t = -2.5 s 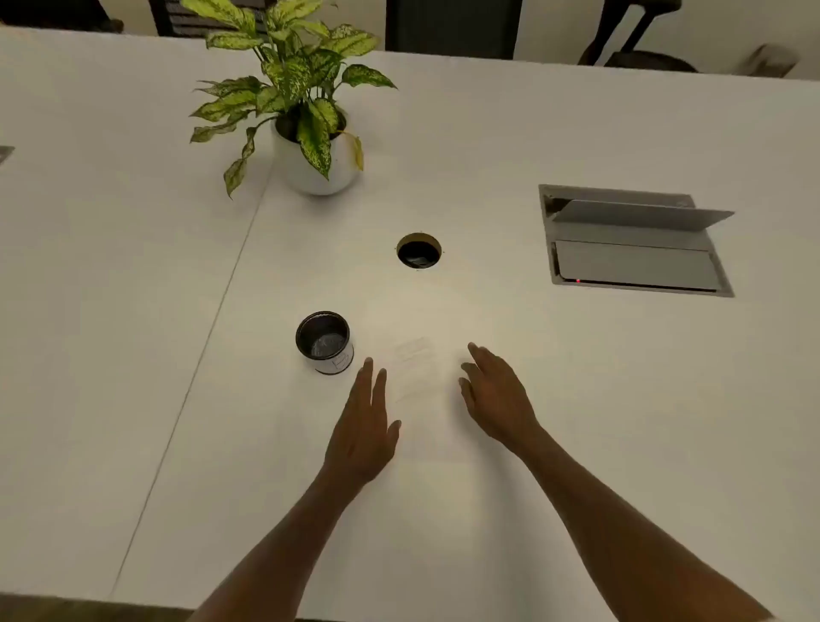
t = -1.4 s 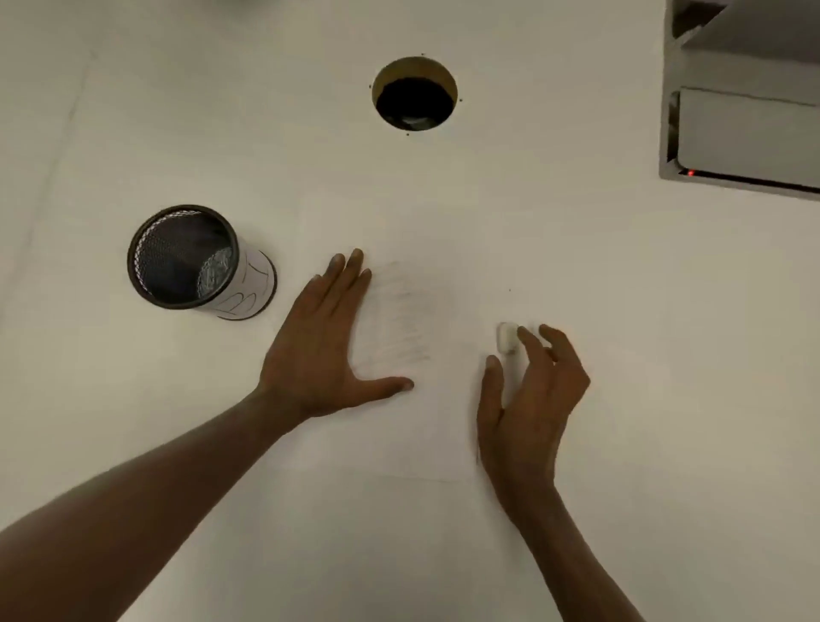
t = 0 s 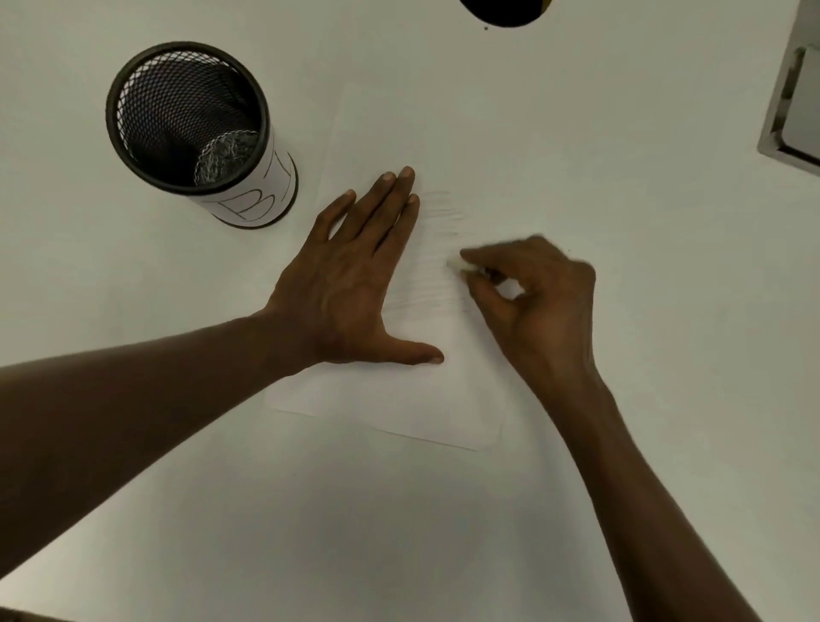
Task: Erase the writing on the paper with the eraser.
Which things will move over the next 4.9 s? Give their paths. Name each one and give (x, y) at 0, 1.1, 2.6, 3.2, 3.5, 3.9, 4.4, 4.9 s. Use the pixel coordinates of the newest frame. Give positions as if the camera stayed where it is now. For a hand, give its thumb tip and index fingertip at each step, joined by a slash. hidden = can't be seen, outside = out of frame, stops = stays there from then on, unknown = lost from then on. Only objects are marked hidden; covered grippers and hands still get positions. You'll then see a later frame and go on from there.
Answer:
small white eraser: (461, 263) (465, 243) (459, 247) (490, 282) (493, 213) (507, 239) (500, 245) (454, 202)
left hand: (445, 350)/(407, 192) (445, 347)/(406, 190) (447, 350)/(413, 193) (444, 348)/(415, 193) (445, 334)/(415, 193) (447, 333)/(427, 205) (465, 309)/(431, 184) (464, 313)/(415, 176)
right hand: (474, 272)/(472, 253) (475, 247)/(477, 232) (475, 252)/(468, 237) (504, 286)/(497, 274) (493, 214)/(488, 203) (509, 242)/(504, 233) (496, 250)/(495, 228) (474, 206)/(458, 193)

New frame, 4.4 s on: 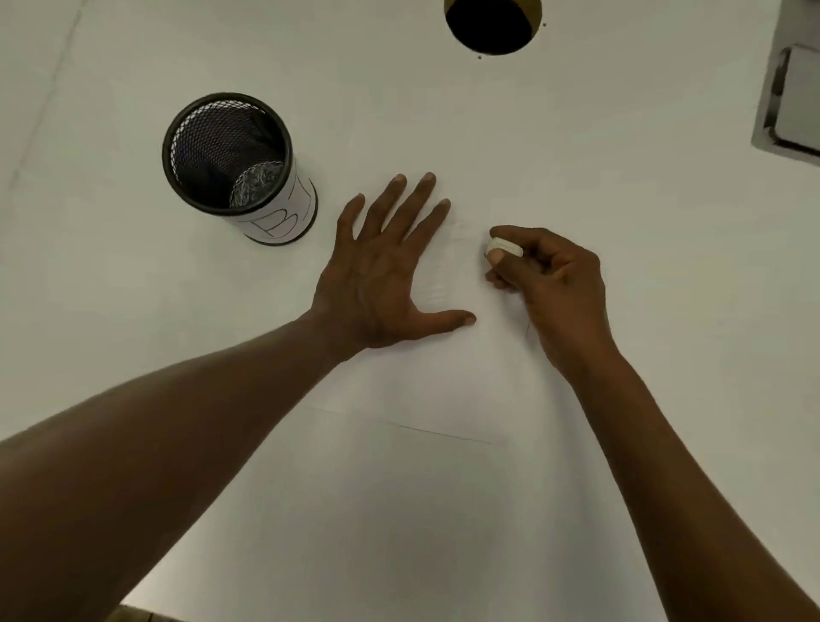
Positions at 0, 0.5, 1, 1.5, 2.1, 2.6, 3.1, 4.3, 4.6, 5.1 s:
small white eraser: (502, 249) (457, 213) (461, 251) (460, 205) (491, 267) (464, 236) (453, 197) (446, 275) (440, 230) (450, 291)
left hand: (472, 309)/(437, 198) (472, 313)/(421, 191) stops
right hand: (498, 253)/(497, 233) (476, 215)/(460, 204) (480, 250)/(465, 241) (486, 197)/(465, 191) (509, 261)/(493, 256) (484, 230)/(468, 227) (474, 193)/(458, 182) (469, 283)/(449, 268) (464, 232)/(446, 221) (471, 307)/(453, 289)

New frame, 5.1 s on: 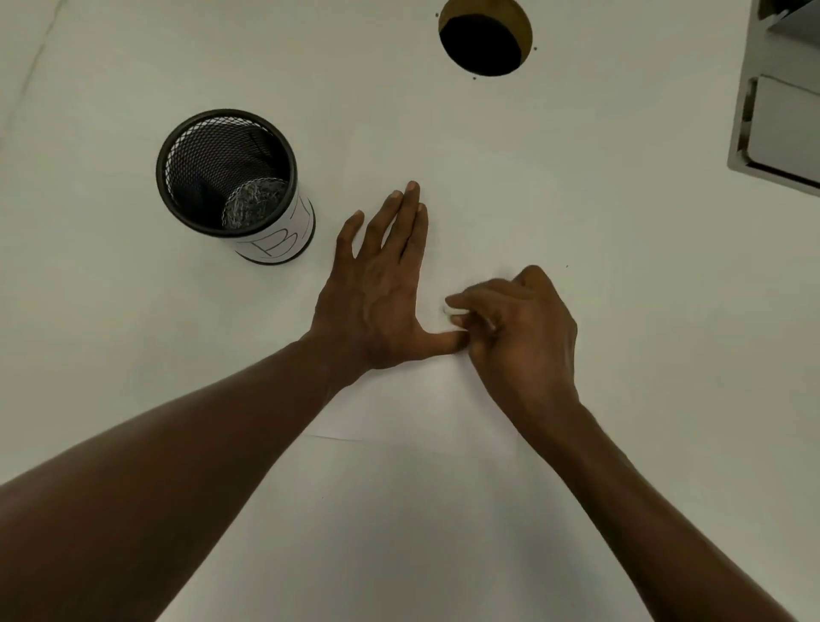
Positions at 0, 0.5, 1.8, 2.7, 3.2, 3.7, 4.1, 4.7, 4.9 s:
small white eraser: (452, 309) (457, 295) (445, 331) (457, 314) (474, 255) (457, 269) (463, 276) (488, 265) (496, 261)
left hand: (475, 329)/(416, 207) (480, 327)/(417, 204) (451, 353)/(427, 220) (453, 356)/(427, 219) (453, 354)/(427, 218) (452, 349)/(427, 221) (434, 336)/(402, 197) (430, 319)/(398, 197) (428, 316)/(398, 197)
right hand: (473, 324)/(456, 307) (477, 305)/(458, 288) (463, 339)/(448, 327) (485, 322)/(463, 307) (501, 260)/(476, 248) (461, 264)/(459, 263) (469, 274)/(460, 264) (501, 254)/(480, 266) (519, 249)/(503, 277)

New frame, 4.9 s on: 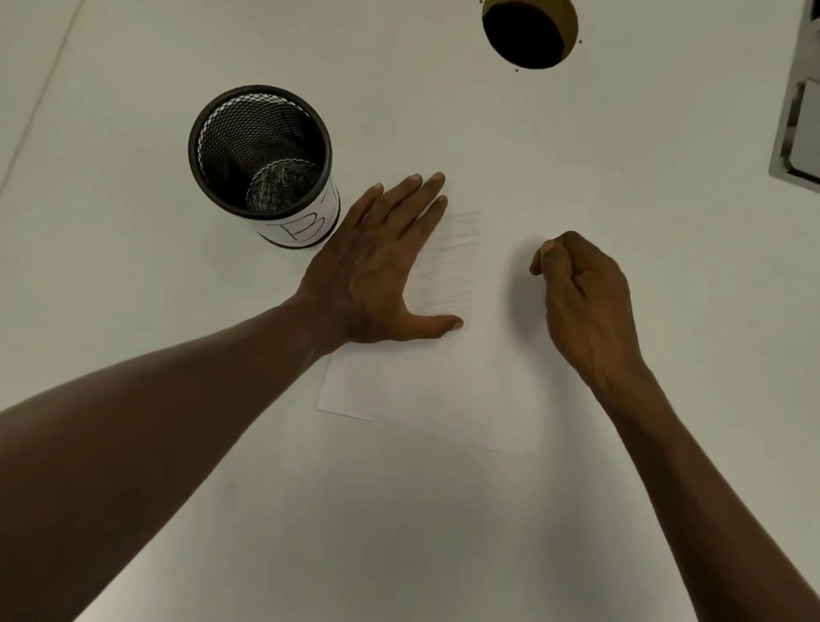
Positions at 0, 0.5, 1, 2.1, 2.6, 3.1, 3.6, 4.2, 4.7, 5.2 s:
small white eraser: (533, 261) (555, 252) (543, 247) (467, 203) (463, 222) (465, 274) (479, 213) (478, 242) (474, 192) (465, 244)
right hand: (557, 250)/(539, 278) (514, 264)/(531, 276) (540, 252)/(532, 230) (489, 201)/(474, 193) (485, 223)/(469, 212) (487, 280)/(471, 266) (501, 217)/(485, 200) (489, 245)/(479, 230) (496, 195)/(479, 177) (484, 249)/(472, 237)

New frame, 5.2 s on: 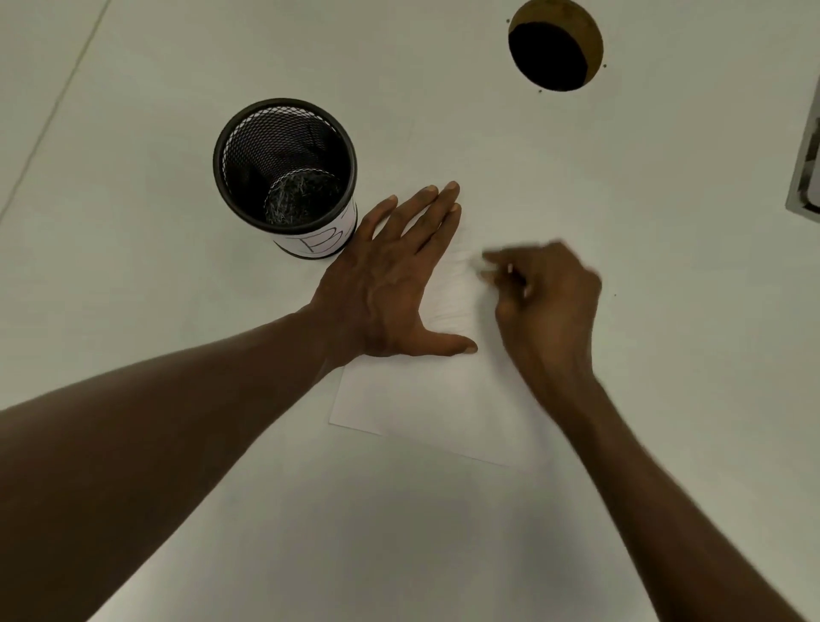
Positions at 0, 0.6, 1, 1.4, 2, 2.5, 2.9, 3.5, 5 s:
small white eraser: (482, 264) (482, 275) (482, 268) (493, 270) (491, 330) (500, 323) (492, 314) (466, 330) (471, 328)
left hand: (478, 340)/(448, 202) (479, 353)/(450, 203) (479, 356)/(449, 205) (478, 354)/(449, 203) (481, 353)/(451, 201) (475, 382)/(446, 226) (475, 377)/(444, 224) (476, 382)/(440, 222) (459, 389)/(437, 223)
right hand: (501, 270)/(489, 258) (510, 283)/(492, 266) (511, 271)/(493, 257) (521, 279)/(506, 262) (518, 340)/(503, 324) (513, 327)/(506, 315) (502, 322)/(499, 310) (476, 334)/(472, 320) (466, 333)/(471, 329)

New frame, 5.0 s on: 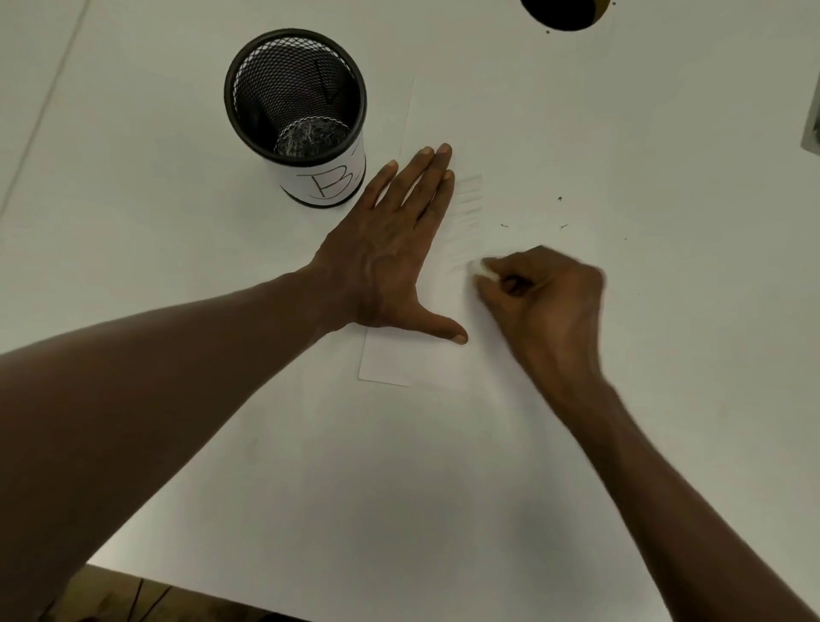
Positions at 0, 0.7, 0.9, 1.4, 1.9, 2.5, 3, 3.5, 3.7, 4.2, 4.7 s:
small white eraser: (482, 269) (479, 268) (477, 257) (444, 291) (469, 204) (476, 206) (492, 208) (491, 184) (485, 181) (475, 207) (494, 169)
left hand: (472, 329)/(445, 167) (473, 328)/(447, 167) (474, 327)/(445, 166) (474, 325)/(444, 166) (475, 327)/(442, 165) (475, 325)/(441, 164) (487, 286)/(457, 154) (487, 284)/(448, 144) (488, 287)/(458, 139) (488, 292)/(446, 131) (489, 291)/(445, 131)
right hand: (477, 274)/(482, 270) (477, 275)/(483, 266) (477, 259)/(483, 252) (445, 298)/(449, 295) (472, 201)/(475, 198) (475, 208)/(481, 198) (491, 202)/(495, 195) (497, 182)/(498, 173) (488, 181)/(488, 169) (477, 207)/(479, 199) (486, 167)/(492, 161)

